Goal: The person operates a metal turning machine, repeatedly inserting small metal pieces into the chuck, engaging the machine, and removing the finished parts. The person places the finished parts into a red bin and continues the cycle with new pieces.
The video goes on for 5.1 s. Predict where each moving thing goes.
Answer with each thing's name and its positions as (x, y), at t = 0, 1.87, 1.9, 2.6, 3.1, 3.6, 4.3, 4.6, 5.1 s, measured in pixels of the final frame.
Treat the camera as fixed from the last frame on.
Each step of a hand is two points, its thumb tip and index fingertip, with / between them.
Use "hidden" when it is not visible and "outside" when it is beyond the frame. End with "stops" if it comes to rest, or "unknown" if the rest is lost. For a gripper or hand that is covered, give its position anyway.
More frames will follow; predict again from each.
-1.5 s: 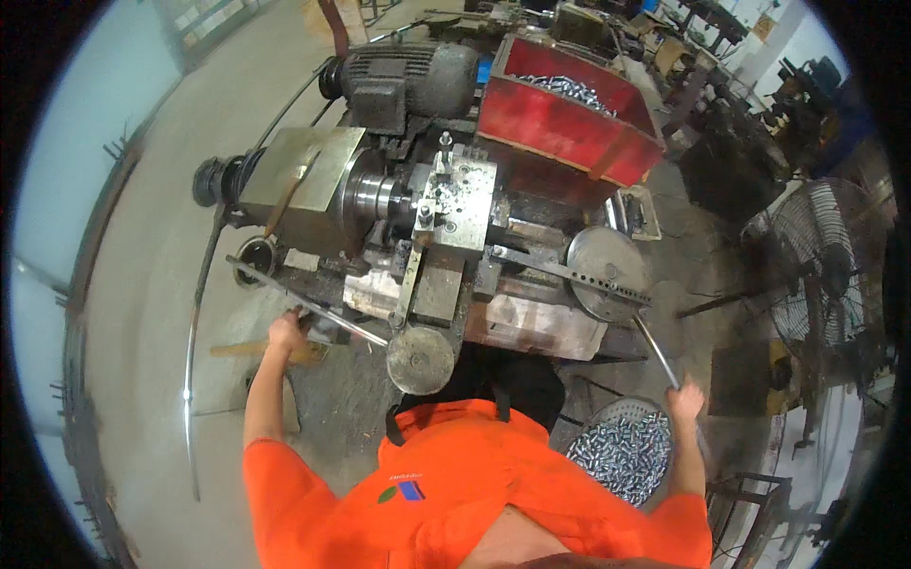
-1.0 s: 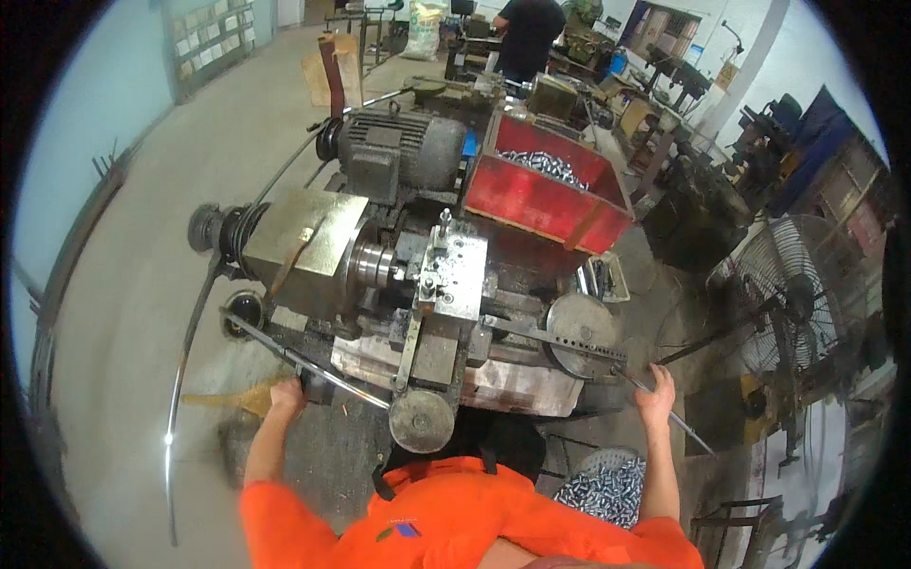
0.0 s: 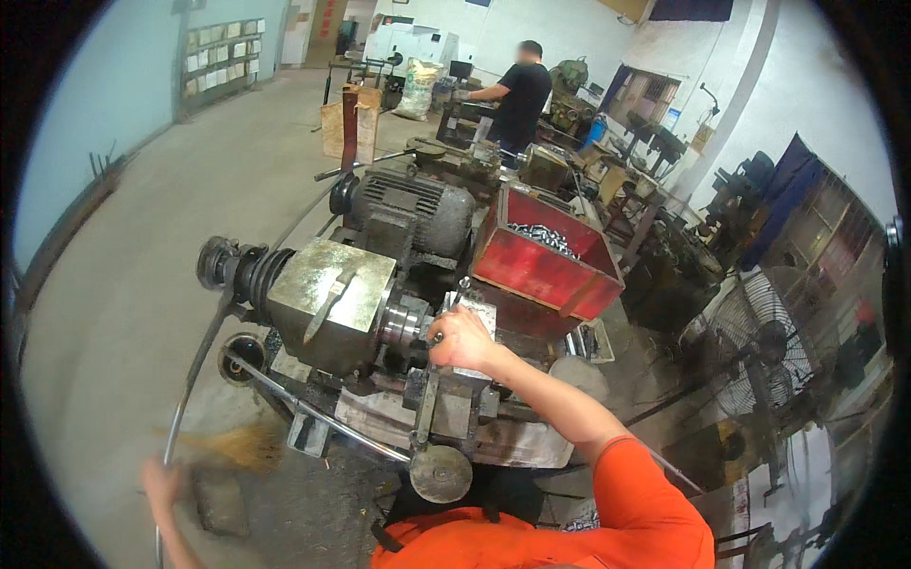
long curved steel clamping lever: (179, 410) (170, 398) (171, 398) (172, 396) (172, 396) (171, 395) (202, 400) (236, 411) (254, 385)
left hand: (173, 465)/(158, 453) (158, 452)/(151, 449) (158, 452)/(151, 449) (158, 453)/(148, 447) (154, 452)/(147, 448) (153, 449)/(149, 449) (184, 472)/(172, 473) (216, 487)/(207, 490) (213, 421)/(210, 417)
right hand: (440, 353)/(435, 340) (423, 347)/(420, 343) (423, 347)/(420, 343) (421, 353)/(419, 348) (421, 354)/(419, 349) (419, 355)/(418, 348) (410, 354)/(412, 344) (436, 338)/(440, 330) (591, 352)/(586, 325)

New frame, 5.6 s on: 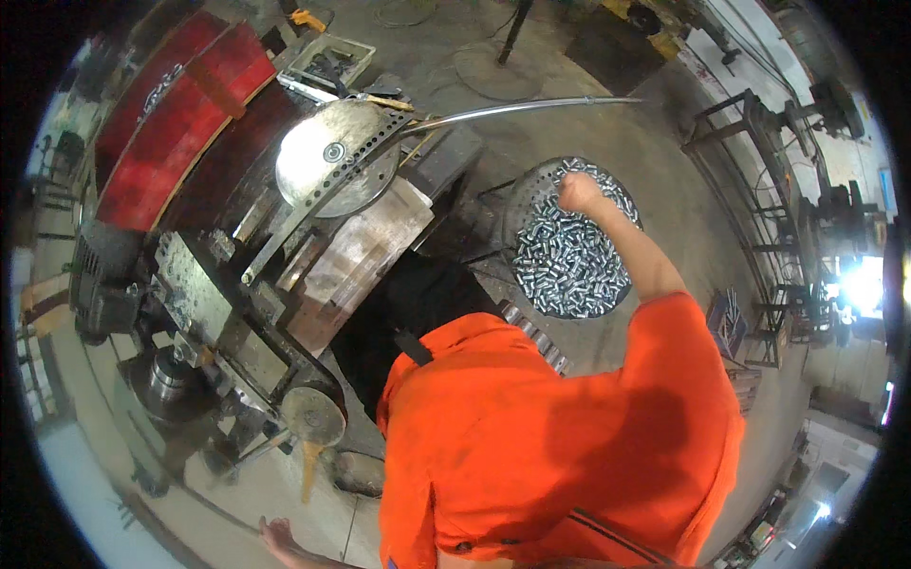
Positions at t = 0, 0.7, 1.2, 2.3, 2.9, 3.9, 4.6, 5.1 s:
long curved steel clamping lever: (221, 512) outside outside outside (245, 565) (264, 559) stops
steel feed lever on large disc: (524, 105) (524, 105) (524, 105) (524, 105) (524, 105) (511, 112) (480, 217) (484, 195)
sliding metal tool block: (192, 289) (192, 289) (192, 289) (192, 289) (192, 289) (219, 258) (188, 302) (186, 310)
small shiny metal piece: hidden hidden (267, 406) (181, 346) hidden (182, 347) stops
left hand: (261, 524)/(259, 516) (279, 522)/(264, 525) (258, 401)/(290, 388) (291, 550)/(280, 548) (306, 564)/(304, 566) (282, 444)/(273, 443) (230, 459)/(227, 458) (231, 459)/(234, 458)
right hand: (562, 191)/(564, 187) (517, 189)/(515, 184) (310, 397)/(278, 411) (195, 344)/(190, 330) (195, 346)/(195, 340) (481, 114)/(462, 87) (533, 264)/(526, 255) (544, 232)/(531, 214)

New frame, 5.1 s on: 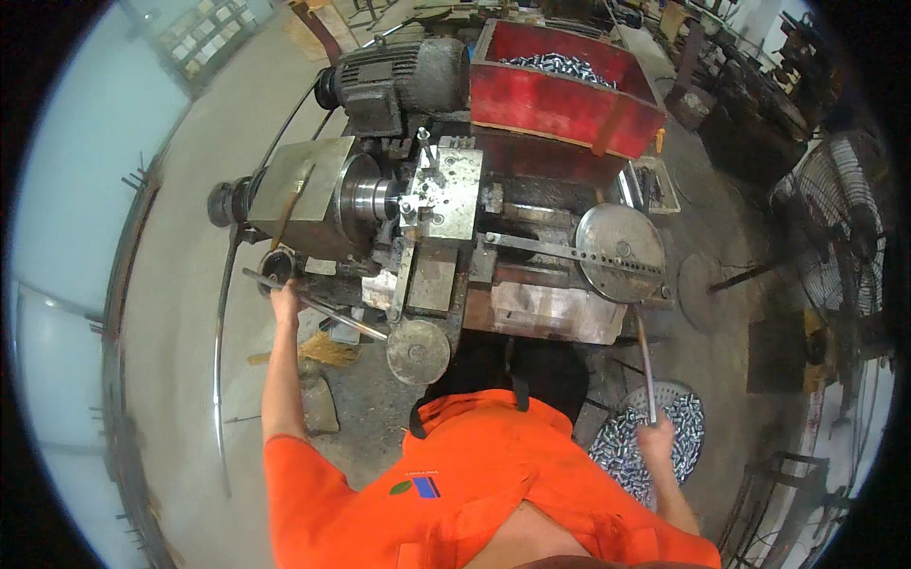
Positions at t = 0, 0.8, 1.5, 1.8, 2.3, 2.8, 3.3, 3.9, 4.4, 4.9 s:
long curved steel clamping lever: (218, 349) (218, 349) (218, 349) (227, 325) (218, 307) (243, 333) (233, 294) (239, 304) (243, 318) (229, 365)
steel feed lever on large disc: (648, 370) (725, 339) stops
left hand: (293, 278)/(294, 280) (356, 318)/(344, 326) (301, 331)/(296, 321) (230, 362)/(222, 361) (210, 353)/(207, 359) (259, 381)/(254, 379) (245, 321)/(248, 319) (243, 328)/(241, 334) (254, 334)/(253, 339) (419, 299)/(435, 311)
right hand: (643, 428)/(647, 410) (627, 385)/(634, 367) (513, 227)/(498, 200) (407, 217)/(410, 212) (392, 224)/(397, 209) (435, 178)/(445, 165) (555, 352)/(554, 321) (682, 397)/(685, 398) (670, 390)/(676, 393) (559, 355)/(532, 328)

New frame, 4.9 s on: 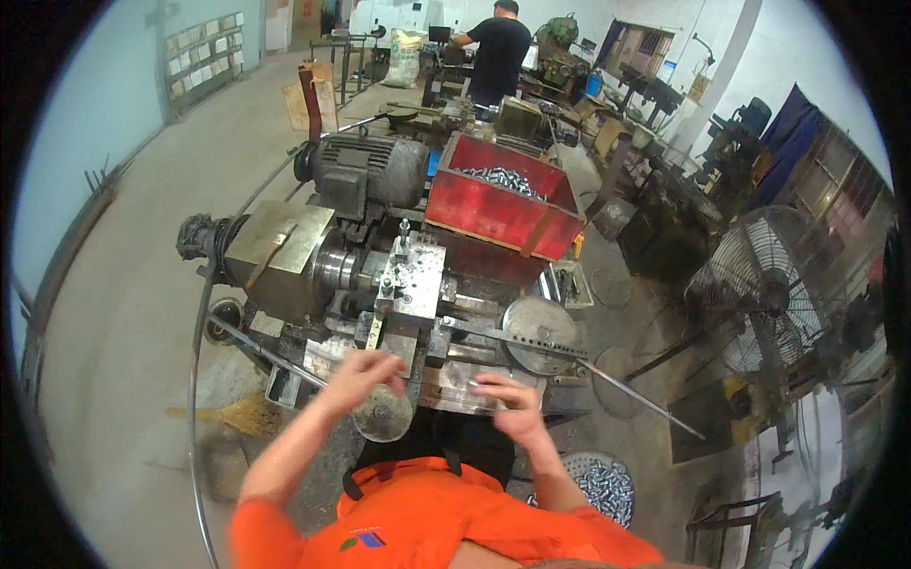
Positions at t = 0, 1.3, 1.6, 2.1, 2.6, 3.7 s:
long curved steel clamping lever: (192, 405) (192, 405) (187, 381) (147, 349) (163, 370) (163, 370)
steel feed lever on large disc: (645, 401) (645, 401) (645, 401) (645, 401) (645, 401) (574, 396)
small shiny metal piece: (473, 384) (365, 275) stops
left hand: (391, 359)/(400, 373) (179, 399)/(174, 386) (207, 438)/(193, 435) (134, 402)/(133, 398) (273, 394)/(264, 387) (513, 487)/(537, 457)
right hand: (503, 416)/(482, 392) (377, 289)/(374, 283) (374, 292)/(366, 283) (382, 298)/(375, 289) (486, 343)/(478, 311) (587, 476)/(593, 468)

